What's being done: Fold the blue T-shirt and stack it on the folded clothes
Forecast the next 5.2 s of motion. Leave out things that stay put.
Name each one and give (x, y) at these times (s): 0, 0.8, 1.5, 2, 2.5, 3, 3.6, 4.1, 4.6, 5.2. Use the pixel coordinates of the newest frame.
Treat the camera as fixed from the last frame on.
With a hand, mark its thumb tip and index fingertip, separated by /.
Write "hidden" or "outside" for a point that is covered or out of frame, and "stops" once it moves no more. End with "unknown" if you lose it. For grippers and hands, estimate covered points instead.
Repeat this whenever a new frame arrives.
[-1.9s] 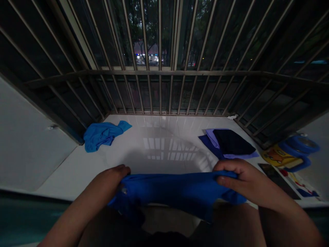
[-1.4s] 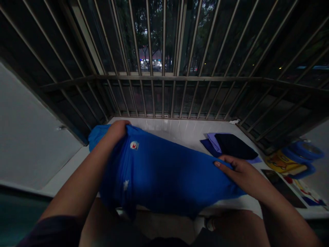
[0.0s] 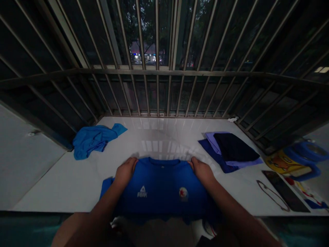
royal blue T-shirt with white print: (162, 189) (163, 178) (161, 180) (162, 180) (162, 178) (159, 178) (167, 180) (166, 181) (171, 181) (169, 179)
left hand: (137, 160)/(137, 160) (128, 151)/(128, 152) (128, 169)/(132, 165) (125, 169)/(131, 168) (129, 167)/(129, 170) (127, 166)/(128, 170) (134, 179)/(136, 172) (177, 149)/(175, 146) (184, 143)/(185, 139) (168, 141)/(170, 140)
right hand: (188, 161)/(191, 163) (177, 182)/(178, 171) (167, 162)/(168, 158) (154, 160)/(156, 159) (145, 145)/(148, 143) (160, 146)/(161, 143) (203, 153)/(204, 155) (193, 176)/(190, 167) (203, 168)/(202, 169) (195, 156)/(196, 156)

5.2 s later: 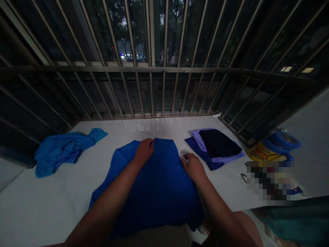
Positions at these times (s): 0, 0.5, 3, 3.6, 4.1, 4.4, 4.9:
royal blue T-shirt with white print: (154, 185) (146, 186) (149, 192) (148, 177) (150, 177) (142, 183) (139, 181)
left hand: (152, 143)/(155, 142) (121, 149)/(116, 149) (102, 213)/(107, 207) (101, 213)/(102, 212) (108, 214)/(112, 207) (108, 193)/(116, 189) (123, 189)/(127, 166)
right hand: (181, 157)/(183, 157) (168, 137)/(171, 139) (191, 195)/(188, 194) (191, 187)/(189, 186) (189, 169)/(192, 171) (162, 165)/(162, 160) (121, 208)/(118, 205)

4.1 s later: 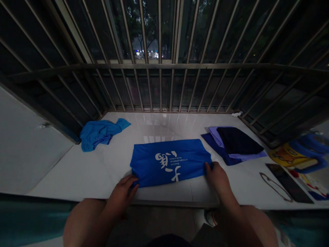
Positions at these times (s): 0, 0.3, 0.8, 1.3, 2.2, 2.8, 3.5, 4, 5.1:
royal blue T-shirt with white print: (170, 163) (164, 165) (160, 165) (157, 167) (158, 170) (167, 184) (170, 169) (187, 148) (236, 140)
left hand: (137, 185)/(139, 181) (139, 168)/(143, 168) (147, 169)/(149, 151) (140, 145)/(137, 148) (138, 160)/(143, 159) (137, 202)/(146, 199) (158, 160)/(156, 162) (174, 140)/(176, 135) (119, 137)/(115, 132)
right hand: (205, 161)/(208, 164) (182, 153)/(182, 149) (146, 183)/(143, 181) (144, 191)/(141, 187) (148, 203)/(149, 199) (189, 199)/(179, 197) (184, 162)/(187, 160) (212, 144)/(209, 141) (203, 178)/(202, 174)

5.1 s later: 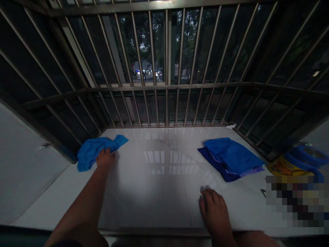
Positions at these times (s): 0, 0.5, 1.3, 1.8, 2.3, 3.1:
turquoise shirt: (97, 150) (104, 166) (104, 180) (75, 182) stops
navy-to-blue gradient shirt: hidden (124, 177) (148, 196) (174, 196) (174, 202) (152, 208)
left hand: (115, 154)/(112, 149) (132, 188)/(135, 189) (99, 167)/(98, 167) (138, 190)/(140, 187) (154, 196)/(150, 196) (116, 193)/(113, 190)
right hand: (201, 198)/(200, 192) (199, 196)/(199, 191) (184, 206)/(180, 205) (193, 199)/(192, 191) (192, 190)/(189, 193) (191, 181)/(193, 183)

